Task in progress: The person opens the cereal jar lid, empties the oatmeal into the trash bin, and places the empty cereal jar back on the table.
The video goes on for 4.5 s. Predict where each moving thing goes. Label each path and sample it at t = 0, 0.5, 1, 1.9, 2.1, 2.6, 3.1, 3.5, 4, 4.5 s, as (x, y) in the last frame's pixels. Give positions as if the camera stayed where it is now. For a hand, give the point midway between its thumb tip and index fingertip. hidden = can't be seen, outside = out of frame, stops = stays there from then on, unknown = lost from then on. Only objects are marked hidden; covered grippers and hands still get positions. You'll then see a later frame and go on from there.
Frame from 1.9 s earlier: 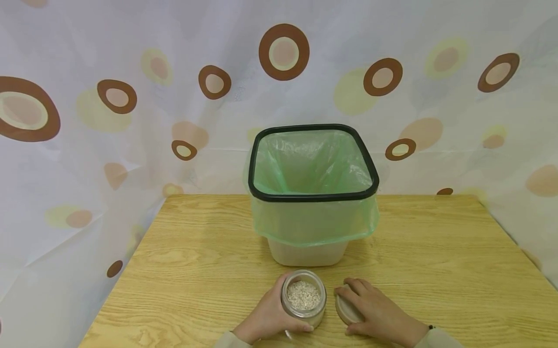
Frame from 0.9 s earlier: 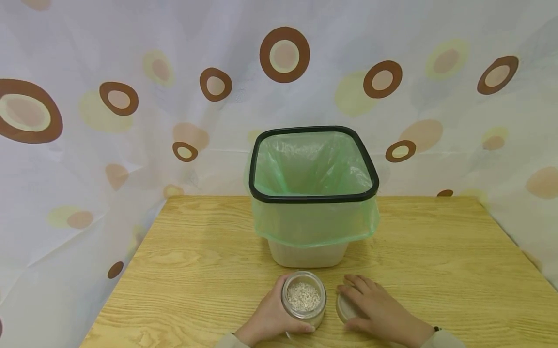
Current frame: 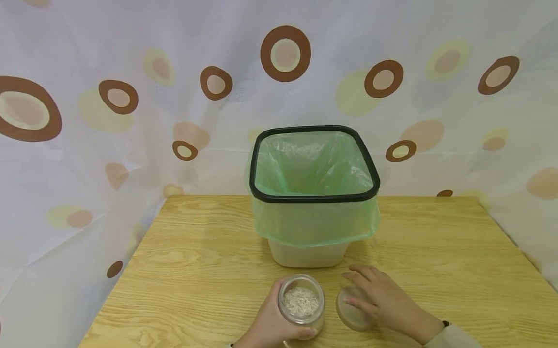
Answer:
clear oatmeal jar: (302, 304) (294, 299) (292, 297) (286, 292) (284, 291) (280, 289) (273, 281) (265, 274) (254, 263) (251, 258)
left hand: (311, 296) (305, 288) (303, 290) (297, 287) (295, 286) (289, 283) (283, 275) (277, 269) (267, 259) (264, 254)
right hand: (347, 282) (349, 279) (351, 276) (358, 259) (364, 251) (370, 240) (376, 234) (380, 231) (383, 221) (384, 211)

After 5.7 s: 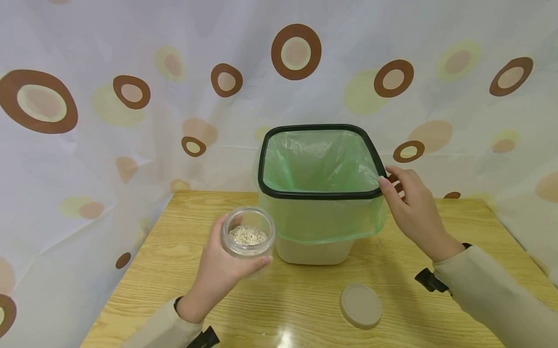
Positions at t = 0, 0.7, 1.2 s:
clear oatmeal jar: (248, 238) (240, 221) (232, 196)
left hand: (261, 232) (252, 215) (244, 192)
right hand: (384, 174) (373, 156) (373, 154)

